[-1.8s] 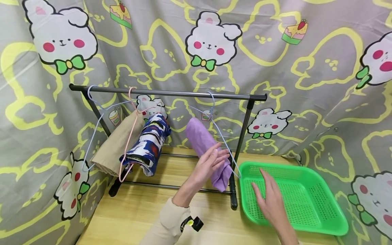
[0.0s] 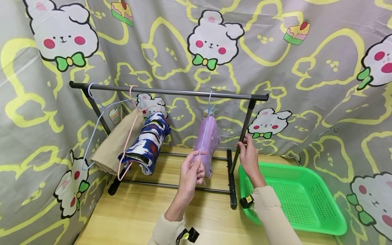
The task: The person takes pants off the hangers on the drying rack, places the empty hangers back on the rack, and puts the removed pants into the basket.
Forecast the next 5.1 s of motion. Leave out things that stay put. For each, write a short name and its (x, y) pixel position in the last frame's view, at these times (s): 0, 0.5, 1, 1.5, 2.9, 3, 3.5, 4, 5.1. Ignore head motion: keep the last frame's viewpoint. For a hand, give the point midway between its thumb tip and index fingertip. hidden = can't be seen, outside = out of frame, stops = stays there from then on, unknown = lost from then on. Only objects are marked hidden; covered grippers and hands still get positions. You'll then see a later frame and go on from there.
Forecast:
purple pants: (206, 144) (211, 151) (207, 147) (200, 163) (196, 183) (197, 183) (201, 189) (201, 191) (198, 194)
light blue hanger: (208, 118) (210, 118) (205, 117) (202, 133) (199, 156) (201, 157) (209, 162) (213, 167) (211, 169)
left hand: (203, 156) (198, 151) (185, 150) (175, 163) (163, 177) (163, 177) (170, 180) stops
right hand: (242, 139) (241, 139) (241, 139) (241, 139) (256, 147) (257, 153) (229, 178) (222, 188) (221, 190)

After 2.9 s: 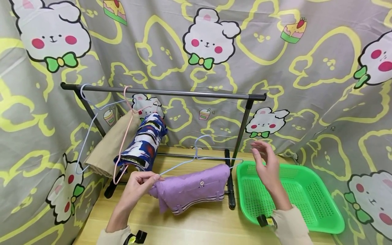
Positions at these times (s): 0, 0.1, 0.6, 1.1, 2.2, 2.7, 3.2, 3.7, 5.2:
purple pants: (193, 188) (194, 187) (198, 194) (198, 197) (197, 199) (198, 197) (201, 197) (198, 197) (196, 197)
light blue hanger: (197, 158) (198, 158) (206, 164) (210, 168) (209, 171) (207, 167) (202, 161) stops
left hand: (160, 180) (160, 180) (167, 183) (170, 183) (168, 182) (167, 181) (168, 179) (162, 178) (168, 181)
right hand: (254, 148) (255, 154) (227, 179) (220, 189) (219, 192) (224, 190) (228, 185) (221, 188) (224, 190)

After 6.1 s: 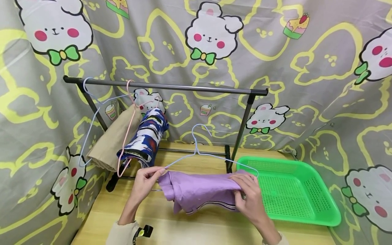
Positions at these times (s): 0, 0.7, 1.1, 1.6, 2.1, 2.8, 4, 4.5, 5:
purple pants: (202, 191) (203, 192) (213, 189) (226, 184) (225, 188) (219, 191) (212, 193) (212, 203) (210, 210)
light blue hanger: (197, 154) (199, 155) (190, 150) (183, 134) (173, 113) (168, 111) (172, 113) stops
left hand: (164, 172) (168, 173) (161, 172) (157, 164) (154, 147) (157, 146) (197, 189) (190, 191) (190, 196)
right hand: (234, 184) (233, 189) (243, 186) (256, 183) (254, 186) (248, 187) (237, 186) (231, 192) (230, 209)

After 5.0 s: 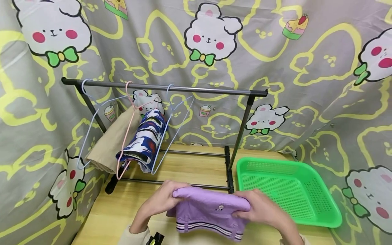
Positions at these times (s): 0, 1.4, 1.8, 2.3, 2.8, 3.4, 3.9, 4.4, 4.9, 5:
purple pants: (210, 212) (263, 184) (276, 178) (278, 173) (275, 176) (275, 190) (277, 195) stops
left hand: (190, 198) (241, 181) (264, 181) (268, 181) (267, 185) (269, 202) unknown
right hand: (231, 211) (290, 187) (303, 182) (305, 176) (298, 180) (297, 197) (295, 207) (292, 204) (291, 190) (290, 187)

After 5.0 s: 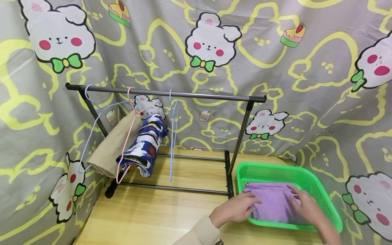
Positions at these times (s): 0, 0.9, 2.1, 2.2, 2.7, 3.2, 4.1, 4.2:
purple pants: (275, 202) (290, 202) stops
left hand: (260, 208) (230, 192) (115, 151) (114, 149) (117, 147) (122, 152) (119, 155) (118, 155)
right hand: (290, 193) (261, 163) (241, 138) (240, 139) stops

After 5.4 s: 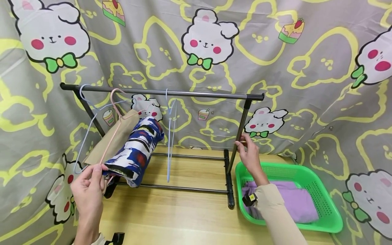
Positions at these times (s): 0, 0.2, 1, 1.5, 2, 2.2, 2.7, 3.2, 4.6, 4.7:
pink hanger: (121, 119) (128, 127) (145, 147) (155, 154) (168, 159) (173, 158) (180, 165) (188, 166) (197, 171) (197, 171)
blue and white patterned pants: (136, 152) (140, 158) (151, 175) (160, 183) (170, 186) (174, 187) (179, 191) (180, 193) (190, 199) (190, 200)
left hand: (101, 167) (103, 172) (121, 190) (128, 196) (137, 196) (140, 195) (143, 194) (148, 190) (158, 191) (159, 191)
right hand: (238, 139) (238, 140) (237, 139) (238, 139) (233, 154) (221, 167) (203, 180) (198, 187) (207, 190) (208, 190)

